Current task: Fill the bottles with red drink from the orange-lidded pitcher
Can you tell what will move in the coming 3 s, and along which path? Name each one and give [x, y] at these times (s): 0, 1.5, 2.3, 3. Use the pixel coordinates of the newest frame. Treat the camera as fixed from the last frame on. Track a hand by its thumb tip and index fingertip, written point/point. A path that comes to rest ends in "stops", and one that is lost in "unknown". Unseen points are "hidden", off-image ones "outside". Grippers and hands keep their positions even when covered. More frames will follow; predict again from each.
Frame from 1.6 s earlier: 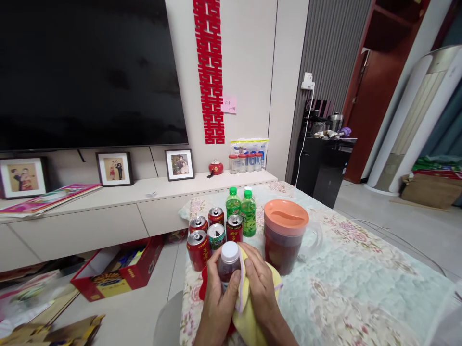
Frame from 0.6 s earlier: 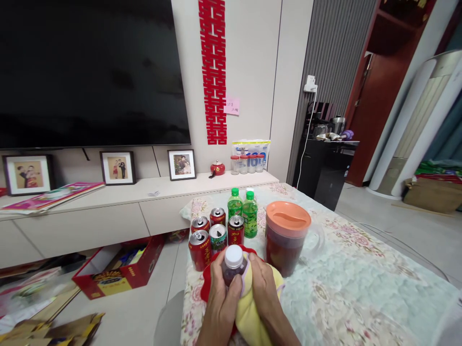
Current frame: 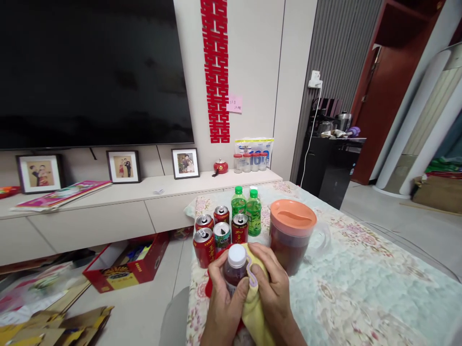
yellow cloth with purple trim: [254, 303] [265, 329] [265, 327] [263, 324]
left hand: [242, 272]/[228, 255] [244, 283]/[229, 249] stops
right hand: [254, 261]/[246, 247] [254, 255]/[244, 256] [253, 254]/[245, 263] [255, 250]/[242, 256]

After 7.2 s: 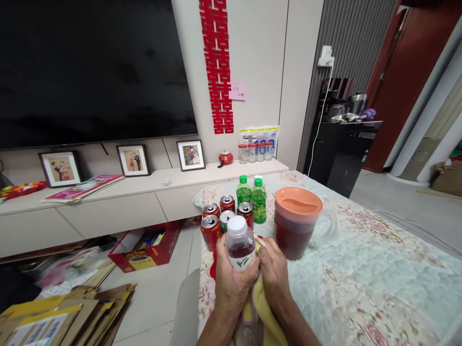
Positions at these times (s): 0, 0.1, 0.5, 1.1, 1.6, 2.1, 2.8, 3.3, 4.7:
clear bottle with white and yellow label: [240, 247] [239, 250] [238, 253] [235, 259] [240, 260] [244, 263] stops
yellow cloth with purple trim: [262, 300] [263, 296] [260, 290] [262, 293] [265, 285] [268, 299] [271, 292] [272, 296] [271, 303]
left hand: [256, 254]/[231, 234] [254, 256]/[230, 236] [252, 261]/[228, 240] [246, 263]/[224, 244] [252, 262]/[231, 243] [255, 271]/[231, 243] [250, 270]/[228, 246] [253, 272]/[233, 247] [245, 270]/[229, 247]
right hand: [262, 243]/[249, 245] [266, 242]/[250, 242] [259, 257]/[258, 246] [257, 246]/[253, 260] [261, 250]/[256, 239] [261, 244]/[255, 259] [265, 246]/[259, 240] [264, 242]/[256, 247] [258, 251]/[252, 257]

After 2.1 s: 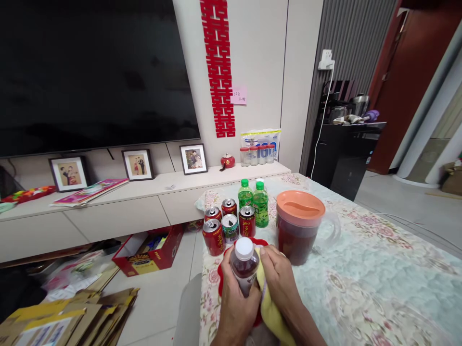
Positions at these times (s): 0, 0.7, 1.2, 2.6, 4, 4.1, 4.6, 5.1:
left hand: [256, 277]/[232, 248] [252, 275]/[229, 251] [254, 277]/[233, 252] [246, 276]/[230, 251] [250, 276]/[230, 255] [251, 276]/[232, 255] [252, 274]/[230, 249] [247, 269]/[233, 248]
right hand: [262, 248]/[256, 265] [266, 251]/[259, 245] [265, 247]/[257, 251] [259, 256]/[253, 262] [264, 253]/[261, 250] [266, 257]/[265, 248] [267, 273]/[261, 275] [264, 257]/[261, 253]

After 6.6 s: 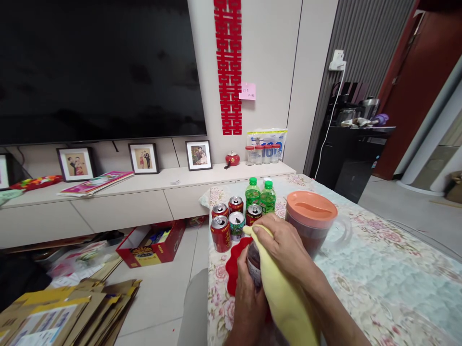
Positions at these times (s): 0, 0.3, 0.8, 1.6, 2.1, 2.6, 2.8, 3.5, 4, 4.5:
yellow cloth with purple trim: [283, 293] [286, 293] [284, 307] [286, 308] [283, 296] [286, 313] [286, 316] [286, 317] [284, 303] [286, 299]
left hand: [266, 271]/[248, 246] [263, 275]/[246, 249] [257, 273]/[241, 251] [259, 270]/[244, 246] [251, 269]/[239, 248] [260, 270]/[245, 248] [260, 270]/[245, 248] [265, 275]/[244, 246] [270, 274]/[247, 247] [267, 273]/[249, 247]
right hand: [257, 226]/[253, 234] [267, 227]/[264, 239] [267, 253]/[263, 260] [273, 248]/[263, 253] [282, 249]/[275, 240] [272, 250]/[265, 260] [272, 253]/[264, 254] [278, 251]/[267, 245] [287, 264]/[286, 245] [260, 239]/[254, 239]

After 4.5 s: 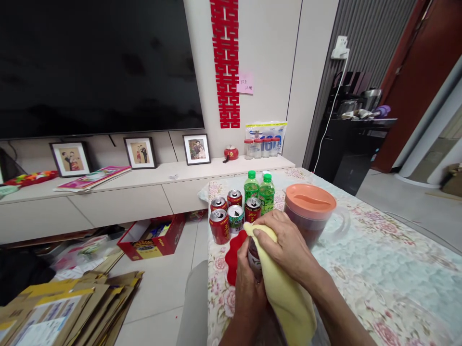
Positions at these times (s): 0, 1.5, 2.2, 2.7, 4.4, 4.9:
clear bottle with white and yellow label: [255, 257] [258, 253] [260, 256] [270, 260] hidden [351, 191]
yellow cloth with purple trim: [284, 288] [295, 320] [295, 320] [295, 320] hidden hidden
left hand: [266, 264]/[248, 239] [265, 271]/[241, 232] [272, 271]/[255, 239] [279, 278]/[244, 237] unknown
right hand: [259, 231]/[253, 231] [268, 225]/[257, 210] [257, 226]/[253, 216] [260, 264]/[265, 213] unknown

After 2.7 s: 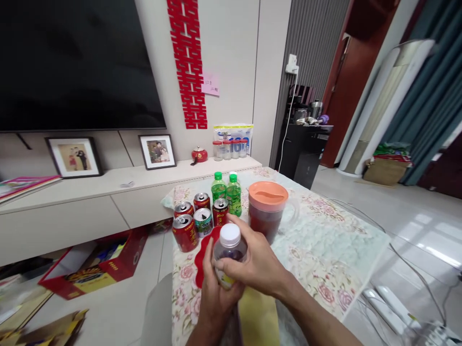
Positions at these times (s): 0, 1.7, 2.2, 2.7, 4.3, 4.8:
clear bottle with white and yellow label: [230, 256] hidden [300, 184] stops
yellow cloth with purple trim: [258, 317] hidden hidden [279, 266] [293, 272] [277, 285]
clear bottle with pink label: hidden [234, 183] [234, 183] hidden [245, 140] [237, 236]
white cap of the pink-label bottle: hidden [231, 175] [231, 175] hidden [262, 127] [247, 215]

